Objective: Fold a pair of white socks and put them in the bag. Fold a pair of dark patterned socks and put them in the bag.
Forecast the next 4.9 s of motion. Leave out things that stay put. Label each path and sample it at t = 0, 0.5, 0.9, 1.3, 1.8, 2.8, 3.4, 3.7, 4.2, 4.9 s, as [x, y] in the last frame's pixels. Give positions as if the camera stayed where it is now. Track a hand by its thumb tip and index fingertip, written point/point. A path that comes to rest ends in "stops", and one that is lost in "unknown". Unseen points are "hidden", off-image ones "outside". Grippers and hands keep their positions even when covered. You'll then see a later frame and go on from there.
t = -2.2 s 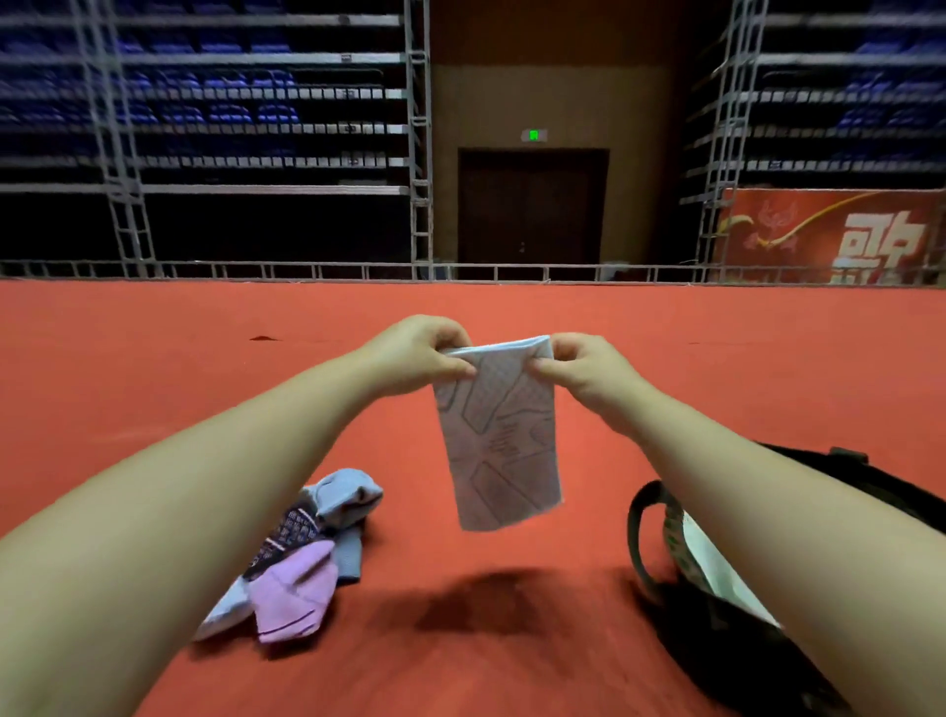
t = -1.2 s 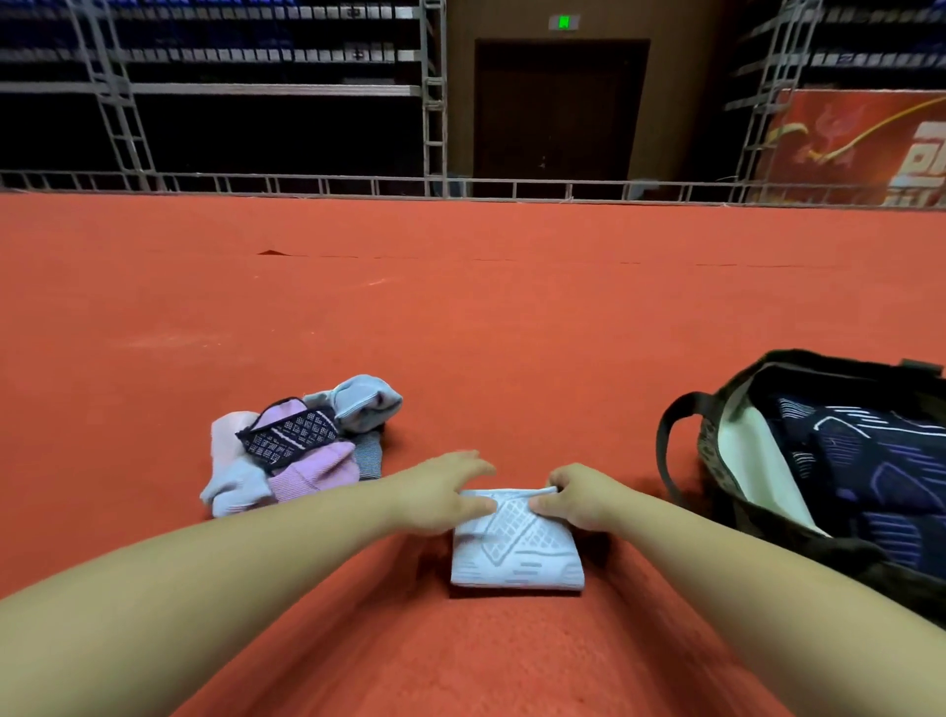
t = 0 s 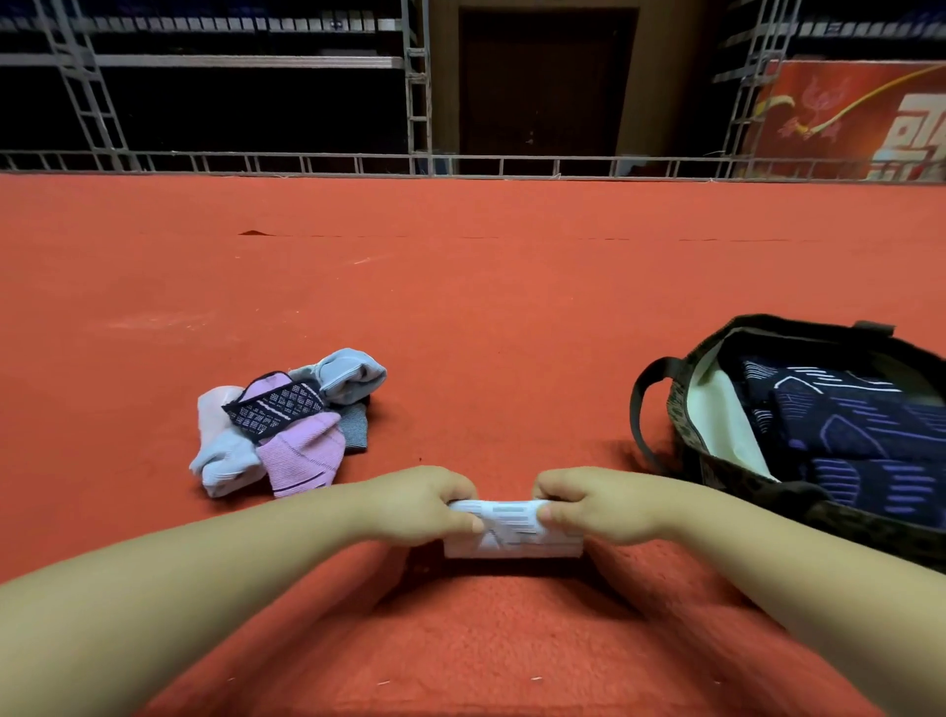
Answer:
white patterned socks: [511, 528] [515, 540] [517, 513] [627, 387] [750, 378] [813, 372] stops
dark purple patterned socks: [288, 429] [288, 429] [288, 429] [288, 429] [288, 429] [288, 429] [293, 433] [306, 442] [382, 420] [472, 395]
left hand: [484, 523]/[471, 527] [485, 514]/[464, 521] [507, 491]/[484, 488] [622, 335]/[619, 368] [790, 347]/[776, 329] [663, 360]/[662, 370] [303, 388]/[297, 399] [288, 398]/[275, 402] [390, 327]/[390, 349] [469, 397]/[462, 410]
right hand: [533, 511]/[548, 521] [528, 497]/[554, 506] [557, 520]/[572, 509] [714, 388]/[736, 345] [868, 356]/[867, 372] [712, 313]/[725, 314] [422, 423]/[431, 415] [433, 443]/[438, 438] [405, 407]/[409, 362] [499, 362]/[485, 369]

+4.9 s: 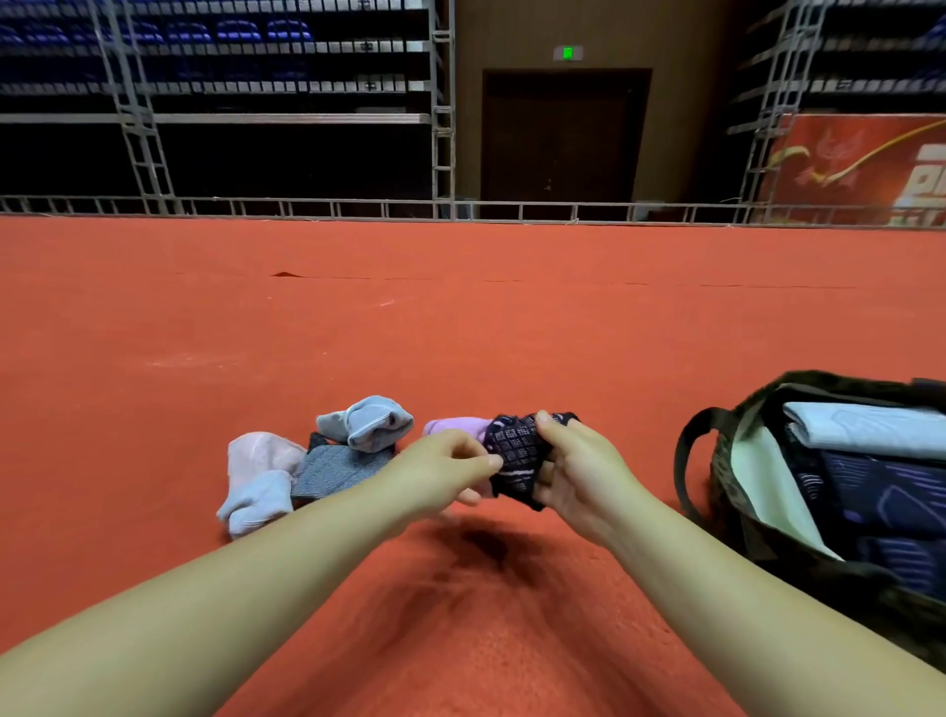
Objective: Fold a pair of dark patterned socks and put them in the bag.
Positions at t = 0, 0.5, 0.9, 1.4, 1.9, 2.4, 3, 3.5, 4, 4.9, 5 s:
dark purple patterned socks: [506, 454] [508, 468] [525, 473] [521, 476] [551, 474] [526, 470] [537, 490] [531, 503] [525, 467] [490, 515] [484, 515]
left hand: [502, 454]/[494, 467] [467, 443]/[472, 455] [457, 436]/[472, 437] [458, 446]/[465, 437] [511, 477]/[474, 434] [429, 440]/[411, 417] [444, 443]/[446, 425] [473, 497]/[474, 451] [439, 430]/[441, 430] [445, 458]/[466, 473] [439, 452]/[464, 474]
right hand: [531, 418]/[518, 425] [530, 430]/[517, 435] [595, 439]/[583, 451] [560, 456]/[547, 457] [601, 442]/[580, 448] [600, 441]/[585, 443] [611, 437]/[605, 470] [588, 510]/[606, 476] [611, 444]/[622, 451] [504, 475]/[535, 419] [471, 480]/[511, 423]

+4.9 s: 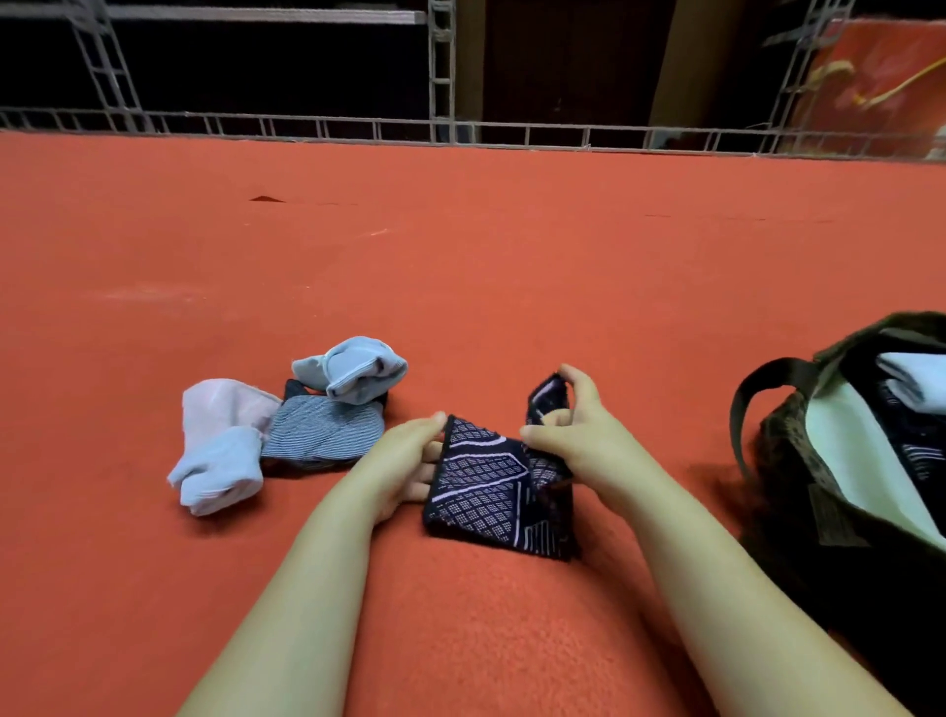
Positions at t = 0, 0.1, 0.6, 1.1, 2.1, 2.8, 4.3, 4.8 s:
dark purple patterned socks: [500, 485] [492, 485] [483, 484] [512, 438] [570, 568] [603, 597] outside outside
left hand: [445, 414]/[470, 431] [437, 407]/[468, 433] [466, 444]/[467, 448] [471, 398]/[476, 387] [527, 563]/[515, 552] [552, 575]/[535, 549] outside/[945, 415] [945, 408]/[927, 417]
right hand: [518, 437]/[555, 369] [477, 443]/[526, 373] [506, 433]/[505, 415] [536, 463]/[528, 452] [606, 579]/[617, 565] [625, 579]/[657, 585] outside outside

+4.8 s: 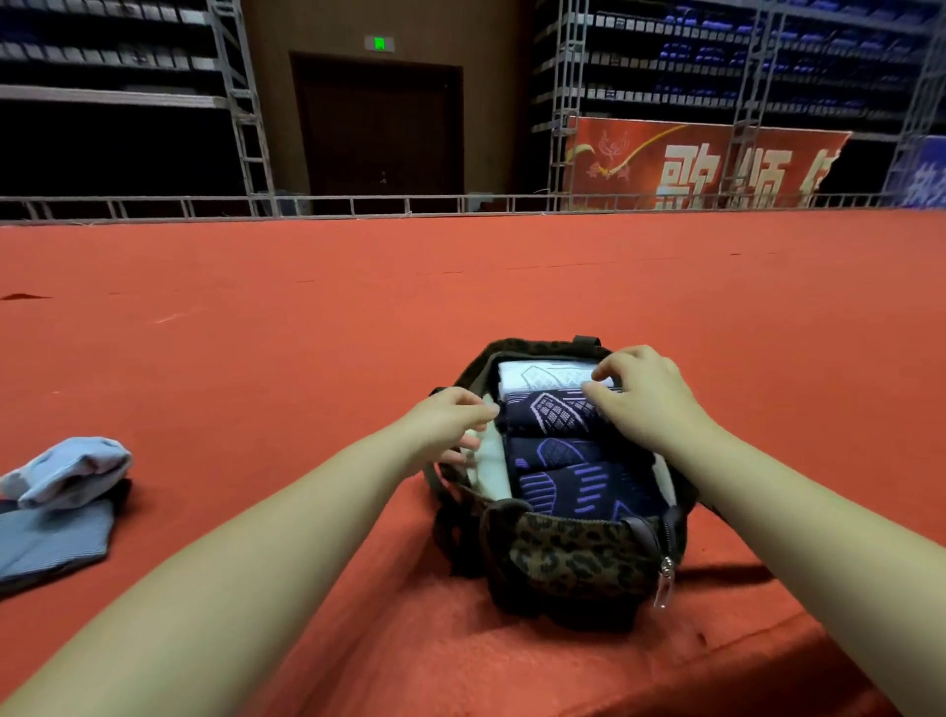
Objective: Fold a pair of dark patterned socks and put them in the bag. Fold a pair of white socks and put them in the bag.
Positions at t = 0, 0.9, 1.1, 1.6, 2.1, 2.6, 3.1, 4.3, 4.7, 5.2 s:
dark purple patterned socks: [556, 412] hidden hidden [446, 404] stops
bluish-white socks: [68, 472] [68, 472] [85, 471] [138, 477] [266, 514] [290, 466] [290, 480] [293, 504] [302, 497] [289, 492]
left hand: [494, 402]/[491, 410] [1, 470]/outside [36, 429]/outside [172, 483]/[142, 508] [228, 484]/[214, 501] [242, 501]/[225, 495] [192, 483]/[220, 477] [226, 510]/[207, 531] [237, 508]/[229, 505] [167, 482]/[189, 471]
right hand: [586, 383]/[591, 384] [170, 555]/[186, 555] [186, 538]/[193, 546] [251, 489]/[249, 495] [245, 501]/[239, 518] [263, 492]/[248, 486] [300, 467]/[288, 472] [271, 493]/[262, 492] [260, 501]/[256, 492] [291, 477]/[284, 468]

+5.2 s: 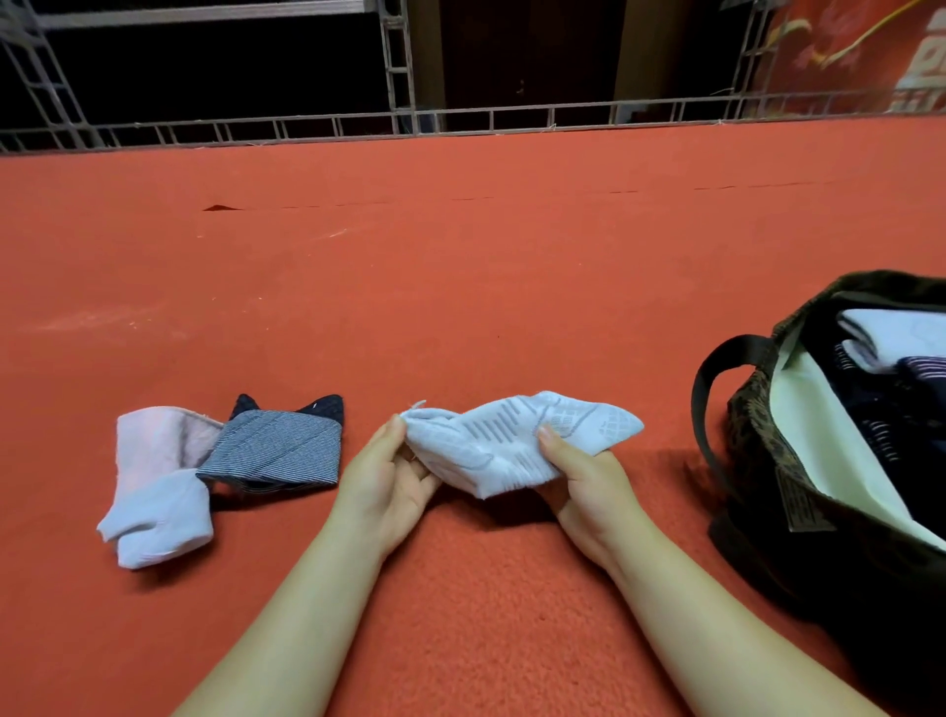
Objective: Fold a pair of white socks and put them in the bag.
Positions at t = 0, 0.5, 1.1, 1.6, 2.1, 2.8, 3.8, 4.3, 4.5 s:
bluish-white socks: [514, 441] [550, 419] [536, 502] [501, 381] [504, 500] [503, 492] [528, 480] [521, 487] [515, 485]
left hand: [404, 412]/[428, 404] [449, 427]/[462, 423] [506, 481]/[516, 486] [478, 339]/[476, 338] [480, 477]/[496, 479] [482, 478]/[482, 434] [518, 516]/[511, 498] [484, 473]/[474, 461] [482, 472]/[457, 455]
right hand: [539, 430]/[522, 415] [615, 379]/[556, 371] [577, 408]/[528, 421] [552, 280]/[532, 295] [506, 457]/[513, 474] [526, 442]/[552, 413] [563, 484]/[566, 487] [552, 451]/[576, 467] [541, 445]/[575, 469]

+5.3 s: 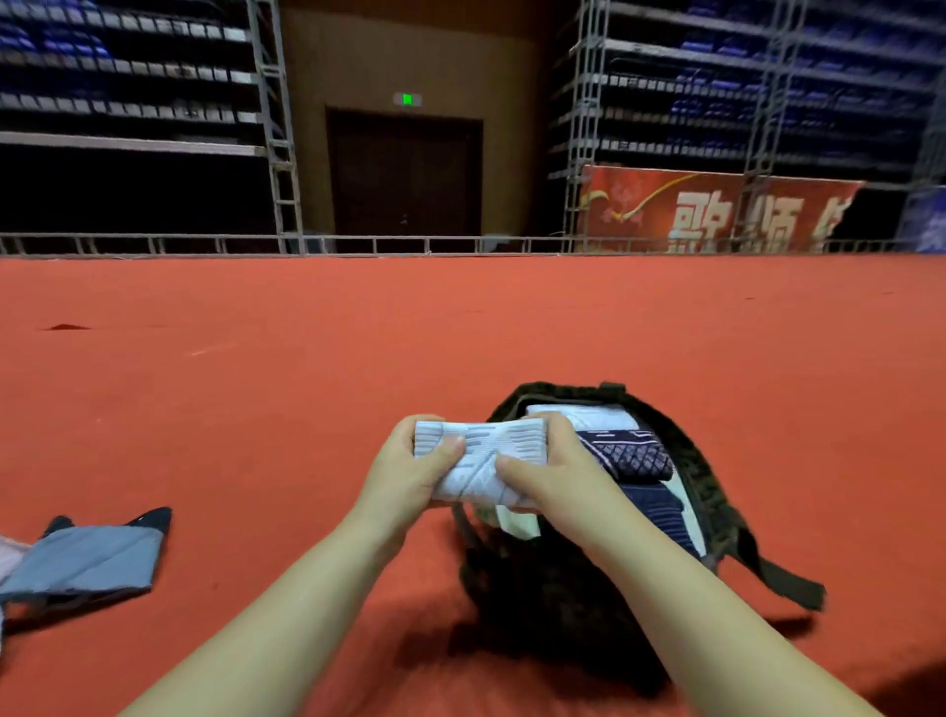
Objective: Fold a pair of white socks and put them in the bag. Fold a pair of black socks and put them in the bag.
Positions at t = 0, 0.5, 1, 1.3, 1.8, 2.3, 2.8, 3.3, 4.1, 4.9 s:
bluish-white socks: [480, 460] [591, 393] [580, 406] [561, 417] [567, 407] stops
black and grey socks: [89, 559] [89, 559] [89, 559] [89, 559] [89, 559] [89, 559] [129, 555] [270, 540] [300, 504] [300, 513]
left hand: [470, 438]/[453, 430] [580, 387]/[565, 365] [569, 390]/[555, 379] [570, 348]/[560, 364] [494, 420]/[497, 411] [184, 514]/[194, 519] [123, 529]/[101, 527] [239, 506]/[225, 527] [277, 522]/[270, 518] [210, 508]/[227, 514]
right hand: [494, 459]/[509, 430] [607, 394]/[624, 357] [568, 463]/[568, 410] [564, 457]/[561, 410] [534, 413]/[539, 406] [289, 522]/[301, 505] [244, 558]/[261, 547] [319, 483]/[299, 499] [302, 507]/[291, 500] [331, 489]/[317, 489]

